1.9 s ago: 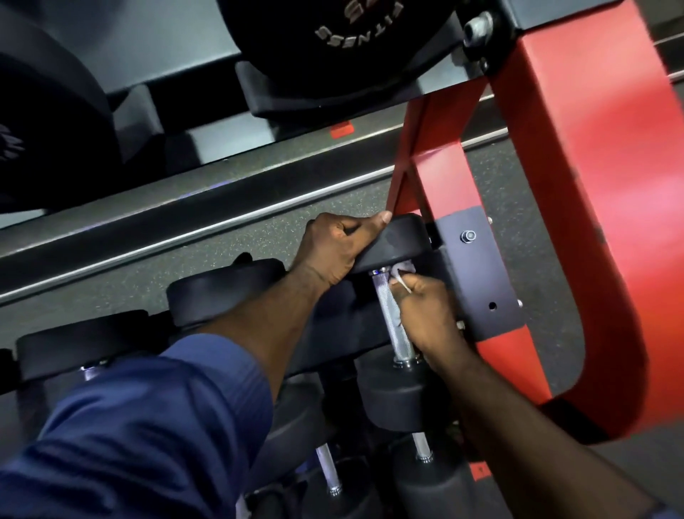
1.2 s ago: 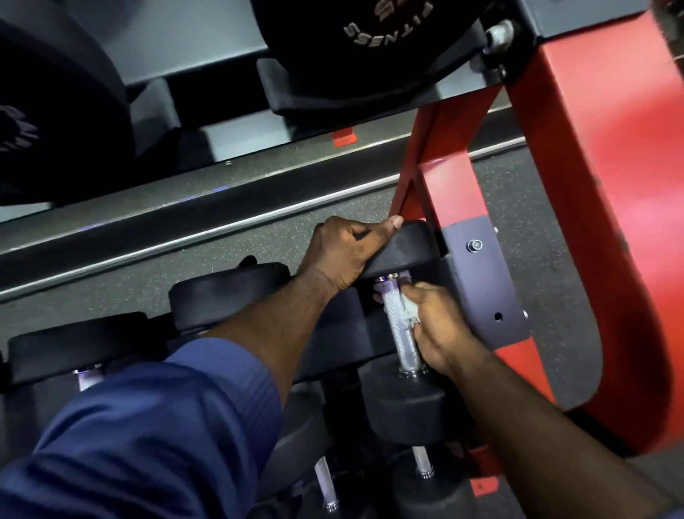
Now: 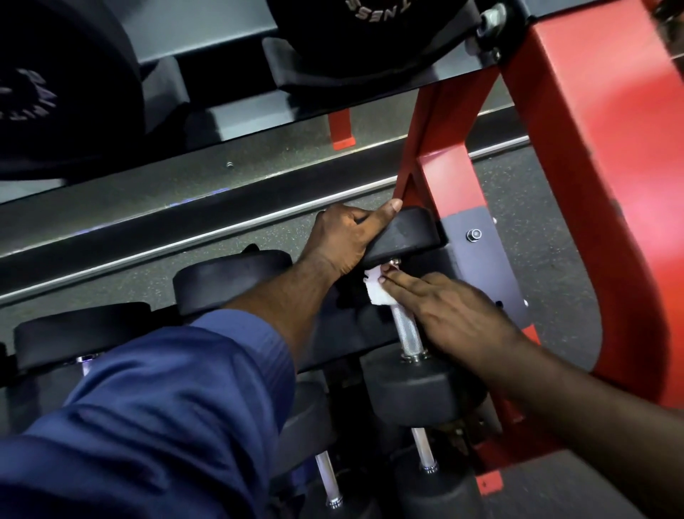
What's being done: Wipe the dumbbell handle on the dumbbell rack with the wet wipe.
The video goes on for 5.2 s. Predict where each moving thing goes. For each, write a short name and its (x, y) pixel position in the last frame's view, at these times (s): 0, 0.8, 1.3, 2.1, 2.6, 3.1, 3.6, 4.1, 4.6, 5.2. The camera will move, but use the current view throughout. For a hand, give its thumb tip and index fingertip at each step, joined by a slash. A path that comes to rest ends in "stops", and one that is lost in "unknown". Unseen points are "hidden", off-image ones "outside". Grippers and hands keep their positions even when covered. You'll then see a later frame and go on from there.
white wet wipe: (378, 287) (376, 284) (389, 284) (379, 287) (401, 288) (417, 293) (421, 302) (404, 301) (425, 335) (430, 336)
left hand: (397, 201)/(368, 247) (396, 202)/(370, 247) (396, 203)/(374, 248) (395, 201)/(367, 246) (395, 204)/(358, 248) stops
right hand: (426, 305)/(384, 276) (396, 302)/(367, 273) (417, 309)/(386, 283) (407, 307)/(374, 276) (407, 315)/(396, 277) (413, 284)/(401, 295) (418, 303)/(405, 298) (410, 294)/(396, 293) (435, 336)/(431, 344) (440, 348)/(438, 353)

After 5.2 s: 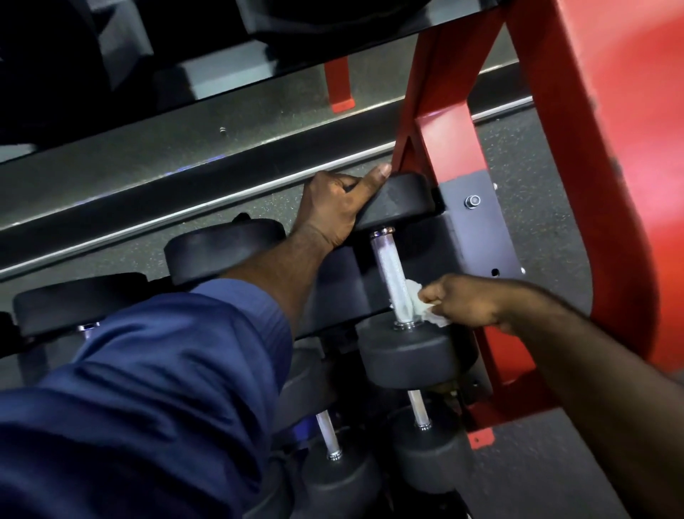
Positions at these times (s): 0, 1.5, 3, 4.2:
white wet wipe: (423, 304) (414, 306) (349, 282) (386, 253)
right hand: (433, 316)/(431, 321) (432, 314)/(435, 320) (380, 291)/(371, 277) (411, 263)/(387, 239)

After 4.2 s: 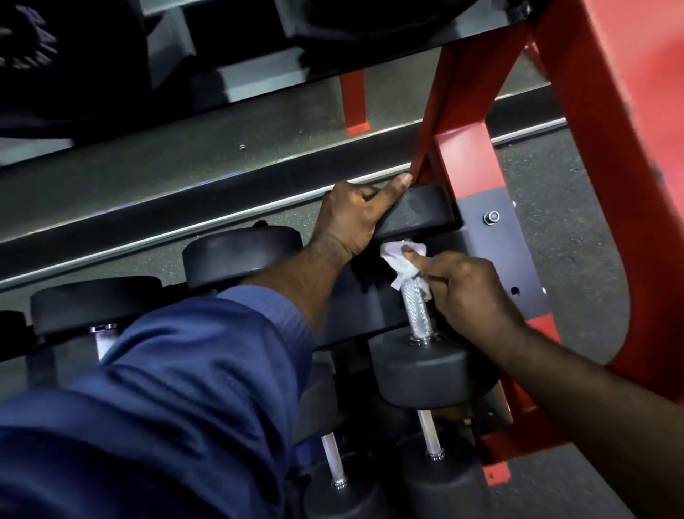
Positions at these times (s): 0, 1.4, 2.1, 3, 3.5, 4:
white wet wipe: (404, 264) (421, 274) (426, 296) (392, 309) (318, 292) (262, 294)
left hand: (407, 178)/(372, 227) (404, 179)/(371, 230) (404, 177)/(364, 226) (300, 339)/(294, 284) (271, 249)/(267, 224) (284, 236)/(265, 236)
right hand: (430, 275)/(405, 250) (433, 291)/(432, 301) (440, 288)/(434, 293) (421, 319)/(405, 311) (339, 308)/(334, 297) (264, 299)/(266, 290)

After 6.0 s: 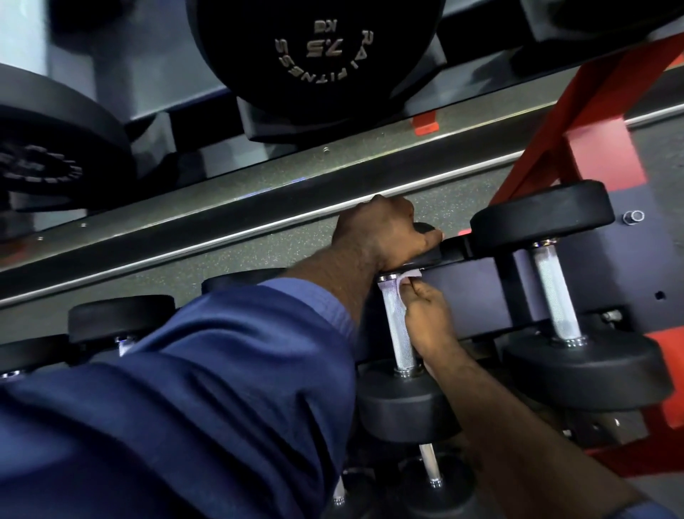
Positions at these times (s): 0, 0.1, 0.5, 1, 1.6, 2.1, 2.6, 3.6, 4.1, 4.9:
white wet wipe: (407, 281) (404, 282) (405, 284) (402, 282) (402, 283) (388, 283) (387, 286) (412, 302) stops
right hand: (402, 281)/(396, 291) (407, 275)/(407, 292) (394, 278)/(405, 298) (391, 275)/(395, 288) (398, 280)/(403, 302) (386, 303)/(384, 285) (376, 298)/(377, 290) (404, 284)/(404, 285) (405, 271)/(397, 286) (400, 294)/(396, 283)

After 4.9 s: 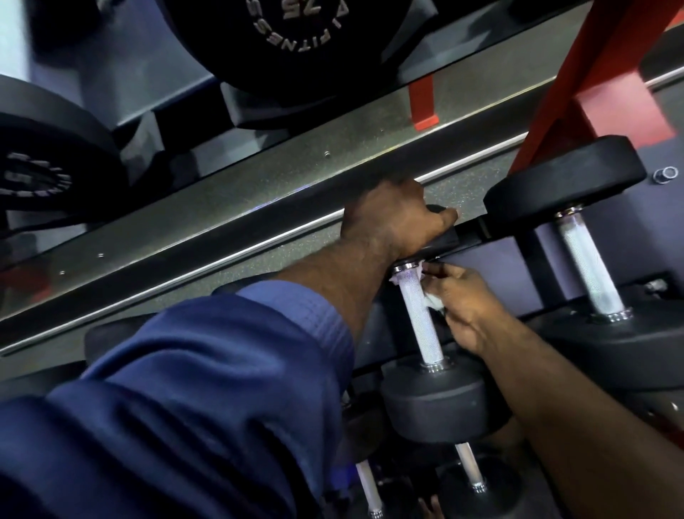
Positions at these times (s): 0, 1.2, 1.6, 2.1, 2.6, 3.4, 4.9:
white wet wipe: (429, 291) (415, 269) (407, 298) (397, 335) (426, 354) (454, 353) hidden
right hand: (417, 285)/(412, 274) (415, 291)/(407, 273) (400, 302)/(376, 283) (402, 321)/(400, 325) (445, 343)/(422, 346) (455, 339)/(447, 345) (384, 358)/(386, 347)

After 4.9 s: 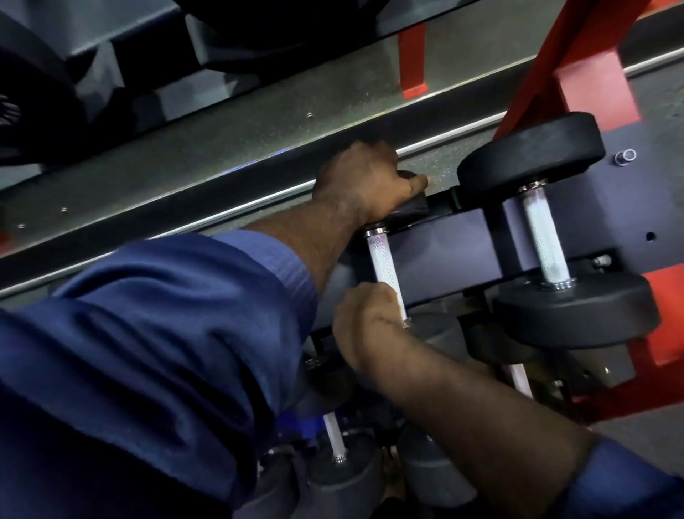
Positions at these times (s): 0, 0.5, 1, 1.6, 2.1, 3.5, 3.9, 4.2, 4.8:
white wet wipe: hidden (387, 332) (420, 314) (385, 322) (377, 326) (271, 356) (282, 352) (284, 353) (277, 357)
left hand: (428, 175)/(384, 175) (424, 173)/(386, 178) (379, 284)/(332, 260) (358, 341)/(360, 315) (356, 340)/(356, 321) (207, 372)/(217, 361) stops
right hand: (351, 316)/(354, 308) (398, 323)/(370, 325) (412, 312)/(402, 299) (411, 321)/(400, 319) (398, 326)/(373, 318) (271, 350)/(265, 347) (275, 355)/(273, 349) (277, 357)/(271, 352) (269, 360)/(273, 362)

